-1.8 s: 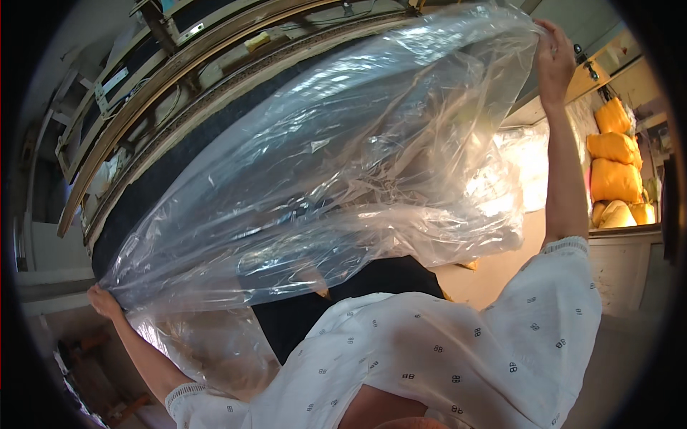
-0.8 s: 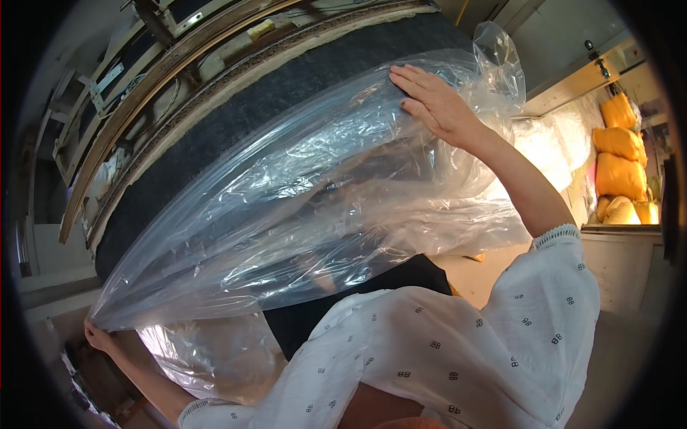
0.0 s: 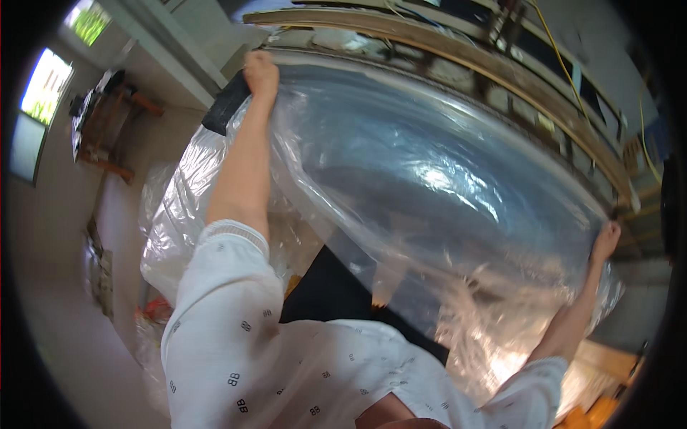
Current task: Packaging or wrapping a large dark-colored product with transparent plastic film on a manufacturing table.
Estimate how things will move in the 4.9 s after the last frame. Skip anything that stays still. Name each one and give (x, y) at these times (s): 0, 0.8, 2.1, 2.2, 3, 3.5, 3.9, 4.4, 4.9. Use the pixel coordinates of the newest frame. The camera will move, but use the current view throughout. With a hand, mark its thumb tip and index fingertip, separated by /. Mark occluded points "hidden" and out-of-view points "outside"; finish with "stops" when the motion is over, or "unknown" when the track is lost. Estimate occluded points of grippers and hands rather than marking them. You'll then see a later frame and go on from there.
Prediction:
large transparent plastic bag: (435, 204) (434, 183) (424, 181) (423, 176) (425, 189) (479, 246) (476, 260) (466, 256) (438, 249)
left hand: (265, 53)/(262, 54) (282, 43)/(279, 46) (268, 44)/(262, 48) (259, 43)/(260, 47) (242, 63)/(242, 69) (404, 126)/(397, 117) (295, 89)/(288, 90) stops
right hand: (610, 224)/(612, 223) (615, 216)/(616, 218) (615, 213)/(616, 221) (618, 215)/(618, 223) (604, 253)/(612, 249) (571, 246)/(587, 236) (566, 259)/(575, 245) (590, 247)/(589, 246) (515, 260)/(512, 254)

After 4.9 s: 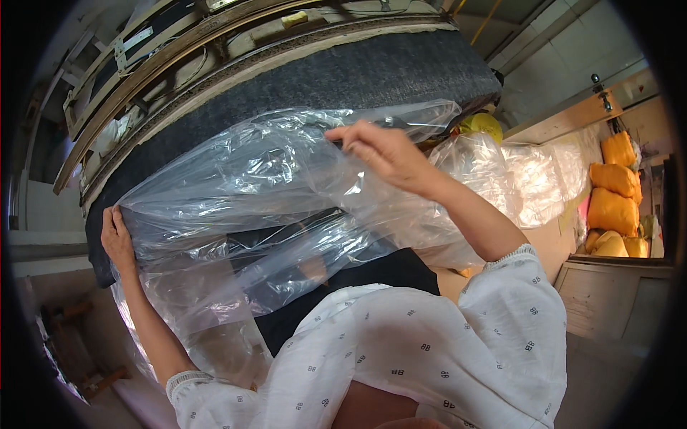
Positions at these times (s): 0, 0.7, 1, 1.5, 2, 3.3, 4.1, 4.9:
large transparent plastic bag: (295, 204) (308, 175) (315, 191) (273, 167) (273, 148) (243, 198) (199, 245) (320, 176)
left hand: (115, 210)/(115, 209) (105, 228)/(105, 225) (121, 293)/(120, 289) (95, 197)/(98, 198) (103, 164)/(103, 177) (230, 114)/(208, 102) (200, 339)/(184, 328) (291, 239)/(273, 220)
right hand: (359, 144)/(353, 143) (419, 49)/(424, 47) (409, 48)/(412, 39) (404, 20)/(406, 21) (408, 17)/(419, 17) (333, 122)/(313, 94) (275, 102)/(268, 86) (349, 242)/(340, 225)

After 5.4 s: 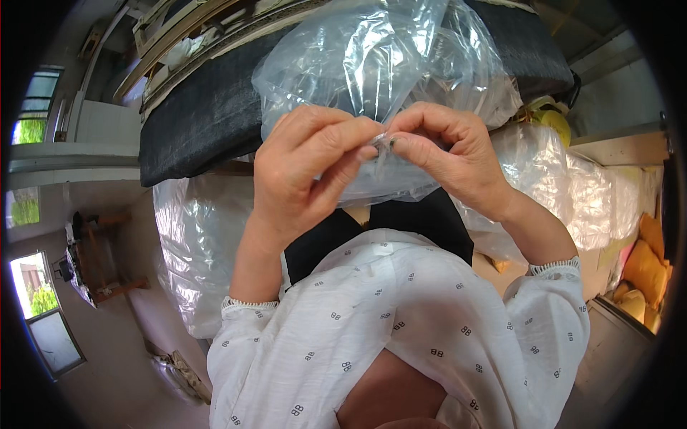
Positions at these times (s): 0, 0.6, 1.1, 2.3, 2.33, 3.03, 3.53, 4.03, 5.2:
large transparent plastic bag: (381, 91) (331, 149) (332, 181) (369, 106) (357, 117) (289, 125) (287, 150) (401, 158) (371, 132)
left hand: (368, 152)/(370, 131) (277, 167)/(268, 163) (67, 152)/(65, 149) (147, 141)/(142, 147) (148, 136)/(143, 141) (148, 117)/(147, 120) (145, 124)/(145, 126) (147, 129)/(144, 132) (128, 160)/(126, 163)
right hand: (398, 144)/(388, 141) (355, 118)/(355, 82) (511, 223)/(517, 221) (543, 33)/(543, 30) (548, 34)/(548, 33) (234, 185)/(232, 162) (557, 65)/(489, 35) unknown

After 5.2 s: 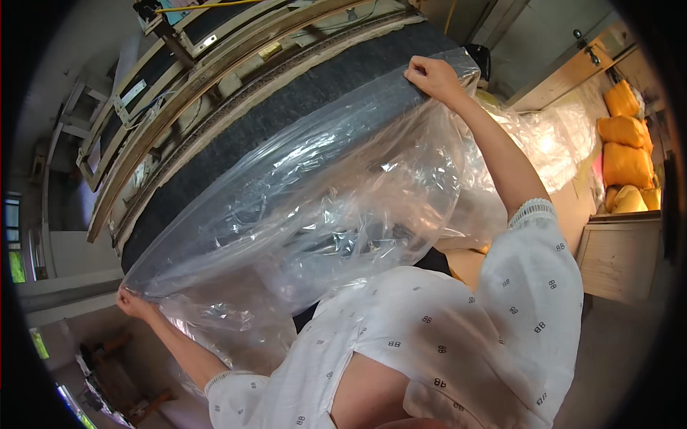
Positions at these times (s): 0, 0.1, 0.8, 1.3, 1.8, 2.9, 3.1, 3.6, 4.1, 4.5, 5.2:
large transparent plastic bag: (322, 204) (321, 205) (298, 186) (299, 170) (300, 162) (361, 195) (390, 190) (399, 137) (329, 182) (279, 214) (257, 246)
left hand: (118, 287)/(117, 289) (118, 309)/(118, 305) (126, 251)/(127, 252) (118, 227)/(121, 230) (111, 250)/(117, 246) (303, 117)/(302, 117) (190, 187)/(192, 186) (142, 297)/(141, 301) (138, 288)/(140, 287) (135, 237)/(134, 242) (130, 234)/(130, 237)
right hand: (409, 75)/(417, 74) (411, 73)/(416, 69) (411, 26)/(414, 26) (396, 16)/(402, 15) (409, 7)/(417, 13) (464, 151)/(470, 149) (521, 203)/(523, 202) outside (424, 38)/(427, 25) (394, 19)/(386, 7) (262, 208)/(270, 218)

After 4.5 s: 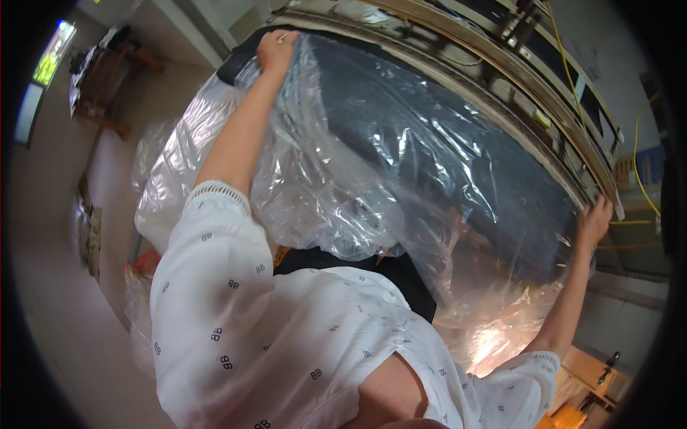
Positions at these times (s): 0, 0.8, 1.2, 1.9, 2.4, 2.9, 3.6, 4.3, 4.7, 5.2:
large transparent plastic bag: (408, 182) (378, 179) (451, 249) (477, 242) (443, 214) (437, 216) (454, 207) (450, 184) (449, 181) (442, 182)
left hand: (293, 35)/(285, 35) (295, 27)/(289, 29) (295, 25)/(289, 25) (295, 34)/(289, 33) (241, 45)/(235, 47) (230, 46)/(227, 45) (189, 41)/(193, 38) (268, 10)/(266, 12) (247, 12)/(248, 15) (215, 10)/(214, 12)
right hand: (588, 204)/(594, 194) (450, 184)/(439, 193) (575, 406)/(572, 403) (611, 319)/(624, 315) (574, 251)/(579, 258) (560, 247)/(561, 254) (612, 228)/(612, 224) (588, 201)/(589, 206) (593, 206)/(594, 216) (578, 213)/(576, 221)

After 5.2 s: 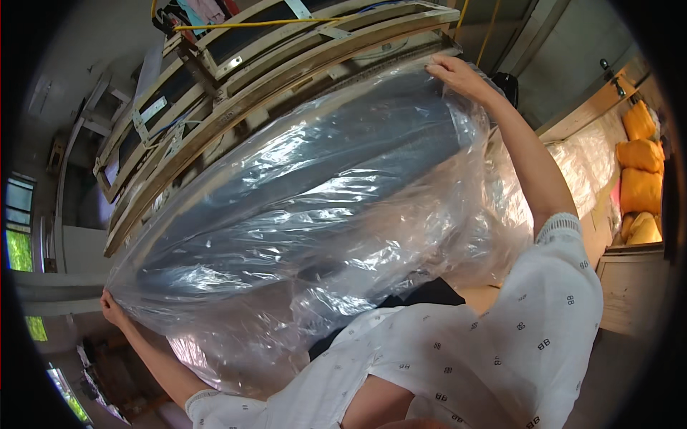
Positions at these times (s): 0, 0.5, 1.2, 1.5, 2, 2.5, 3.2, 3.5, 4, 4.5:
large transparent plastic bag: (317, 220) (382, 250) (437, 215) (400, 195) (334, 232) (304, 240) (314, 271) (325, 228) (349, 231) (337, 219)
left hand: (109, 288)/(110, 288) (374, 173)/(364, 152) (144, 285)/(144, 284) (160, 317)/(161, 316) (155, 272)/(156, 273) (153, 249)/(153, 250) (152, 243)/(152, 244) (154, 262)/(153, 263) (151, 270)/(152, 270) (156, 278)/(155, 278)
right hand: (430, 70)/(441, 74) (430, 151)/(441, 149) (571, 62)/(577, 50) (472, 96)/(473, 76) (470, 62)/(469, 60) (272, 288)/(256, 273) (545, 238)/(541, 251) (482, 138)/(463, 139) (484, 132)/(488, 130) (413, 77)/(424, 77)

